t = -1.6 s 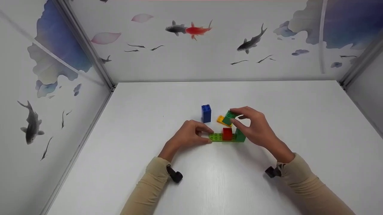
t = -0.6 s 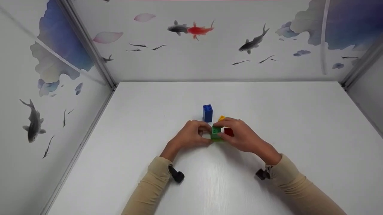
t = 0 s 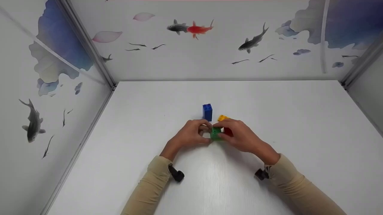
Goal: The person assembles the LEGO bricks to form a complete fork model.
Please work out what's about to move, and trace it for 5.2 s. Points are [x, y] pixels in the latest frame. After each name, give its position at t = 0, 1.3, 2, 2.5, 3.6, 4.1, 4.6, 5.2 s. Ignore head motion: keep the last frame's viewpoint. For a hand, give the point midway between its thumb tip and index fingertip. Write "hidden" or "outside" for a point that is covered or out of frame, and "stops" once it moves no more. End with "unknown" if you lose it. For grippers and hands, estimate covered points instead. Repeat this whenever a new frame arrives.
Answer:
green square LEGO brick: [216, 132] [214, 134] [214, 134] [214, 134] [215, 133] [213, 132] [210, 127] [209, 122]
long lime LEGO plate with red and green bricks: [227, 134] [226, 135] [225, 134] [226, 134] [228, 136] [227, 136] [223, 132] [223, 126]
flat yellow LEGO plate: [224, 118] [224, 118] [224, 118] [224, 118] [224, 118] [227, 120] [226, 120] [226, 133]
left hand: [215, 136] [214, 136] [214, 136] [214, 135] [215, 137] [215, 135] [211, 130] [211, 127]
right hand: [218, 132] [217, 133] [217, 133] [217, 133] [237, 121] [237, 122] [237, 123] [238, 130]

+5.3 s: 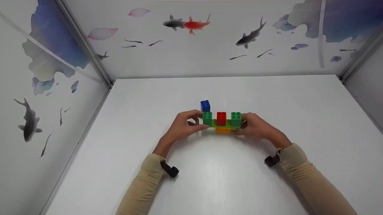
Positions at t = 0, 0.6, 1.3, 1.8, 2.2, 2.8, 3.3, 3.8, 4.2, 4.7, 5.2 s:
green square LEGO brick: [207, 118] [209, 117] [211, 120] [210, 123] [210, 126] stops
long lime LEGO plate with red and green bricks: [221, 122] [224, 121] [225, 124] [224, 127] [223, 129] stops
left hand: [210, 123] [211, 122] [213, 124] [212, 127] [212, 130] stops

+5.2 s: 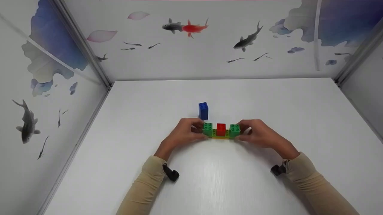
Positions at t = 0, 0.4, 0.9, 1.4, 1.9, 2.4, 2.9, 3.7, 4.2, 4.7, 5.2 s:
green square LEGO brick: [208, 129] [208, 129] [208, 129] [208, 130] [208, 130] [208, 130] [208, 130] [207, 124] [210, 115] [210, 111] [211, 110]
long lime LEGO plate with red and green bricks: [221, 132] [221, 132] [221, 132] [221, 133] [221, 133] [222, 133] [221, 133] [221, 126] [224, 118] [224, 114] [225, 114]
flat yellow LEGO plate: [221, 138] [221, 138] [221, 138] [221, 138] [221, 138] [221, 138] [221, 138] [220, 132] [223, 124] [224, 121] [225, 120]
tall blue LEGO block: [203, 111] [203, 111] [203, 111] [203, 111] [203, 111] [203, 111] [204, 111] [207, 112] [214, 119] [222, 127] [223, 127]
left hand: [209, 133] [209, 133] [209, 133] [210, 126] [206, 110] [204, 107] [204, 108] [206, 110] [212, 116] [221, 122] [223, 123]
right hand: [238, 135] [238, 135] [238, 135] [237, 135] [238, 135] [238, 136] [237, 135] [238, 129] [240, 121] [242, 116] [243, 115]

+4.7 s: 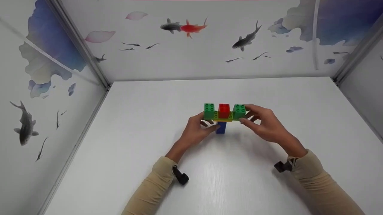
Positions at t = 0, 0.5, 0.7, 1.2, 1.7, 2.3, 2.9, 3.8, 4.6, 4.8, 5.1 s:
left hand: [221, 122] [222, 122] [222, 121] [213, 114] [211, 114] [212, 116] stops

